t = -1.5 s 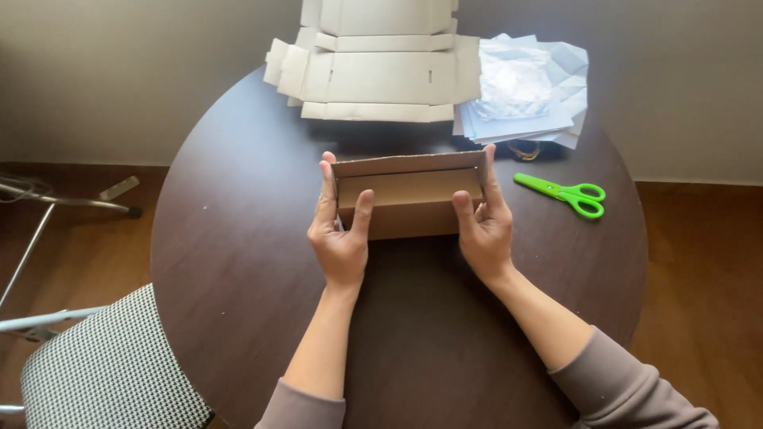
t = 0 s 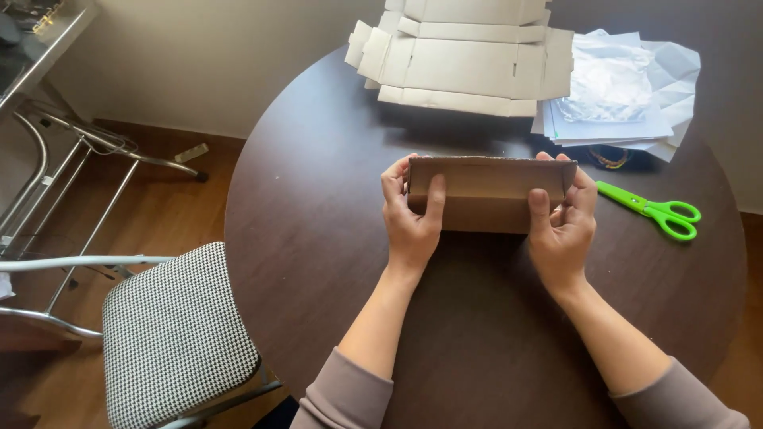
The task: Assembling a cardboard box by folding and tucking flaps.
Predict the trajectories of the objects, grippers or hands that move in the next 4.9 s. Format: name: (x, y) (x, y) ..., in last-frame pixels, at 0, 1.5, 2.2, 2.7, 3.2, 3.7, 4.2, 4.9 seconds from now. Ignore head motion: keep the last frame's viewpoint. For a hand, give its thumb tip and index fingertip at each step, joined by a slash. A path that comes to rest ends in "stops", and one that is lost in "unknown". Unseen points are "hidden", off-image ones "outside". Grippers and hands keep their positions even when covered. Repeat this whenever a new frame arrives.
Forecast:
brown cardboard box: (489, 199) (492, 215) (484, 200) (478, 200) (506, 197) (509, 206) (493, 210) (488, 218)
left hand: (440, 178)/(412, 154) (412, 158)/(415, 162) (415, 176)/(401, 155) (394, 162)/(406, 157) (465, 200)/(433, 139) (463, 204)/(435, 157) (426, 195)/(414, 160) (431, 190)/(412, 147)
right hand: (533, 191)/(561, 161) (584, 161)/(578, 158) (561, 171)/(570, 148) (575, 161)/(557, 166) (598, 150)/(621, 116) (605, 158)/(598, 114) (605, 181)/(591, 156) (579, 207)/(574, 177)

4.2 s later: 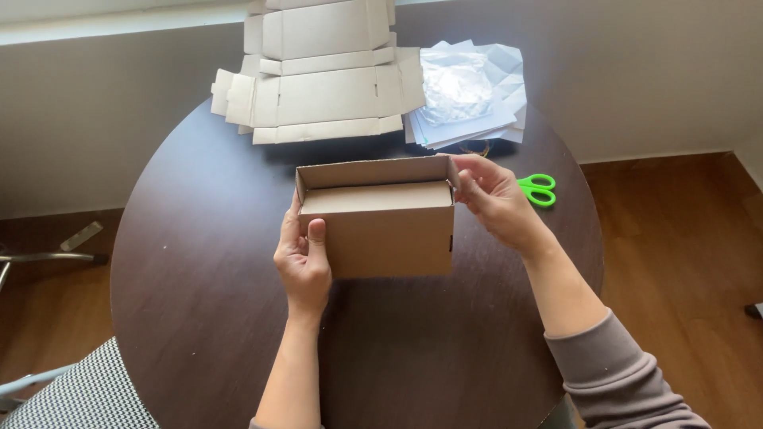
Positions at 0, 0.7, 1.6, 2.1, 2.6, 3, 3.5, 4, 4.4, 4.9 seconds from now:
brown cardboard box: (379, 224) (376, 233) (399, 228) (390, 258) (389, 256) (381, 225) (383, 222) (362, 196) (349, 231) (139, 141)
left hand: (313, 227)/(294, 195) (316, 221)/(286, 184) (347, 260)/(335, 254) (402, 302)/(374, 251) (392, 306)/(361, 248) (359, 288)/(308, 234) (299, 212)/(299, 217) (283, 255)/(276, 202) (283, 236)/(265, 210) (114, 190)/(83, 210)
right hand: (463, 174)/(449, 154) (451, 201)/(440, 176) (436, 248)/(445, 202) (419, 290)/(415, 240) (411, 306)/(405, 246) (432, 274)/(444, 192) (431, 177)/(430, 175) (422, 212)/(429, 186) (422, 211)/(413, 183) (432, 209)/(421, 175)

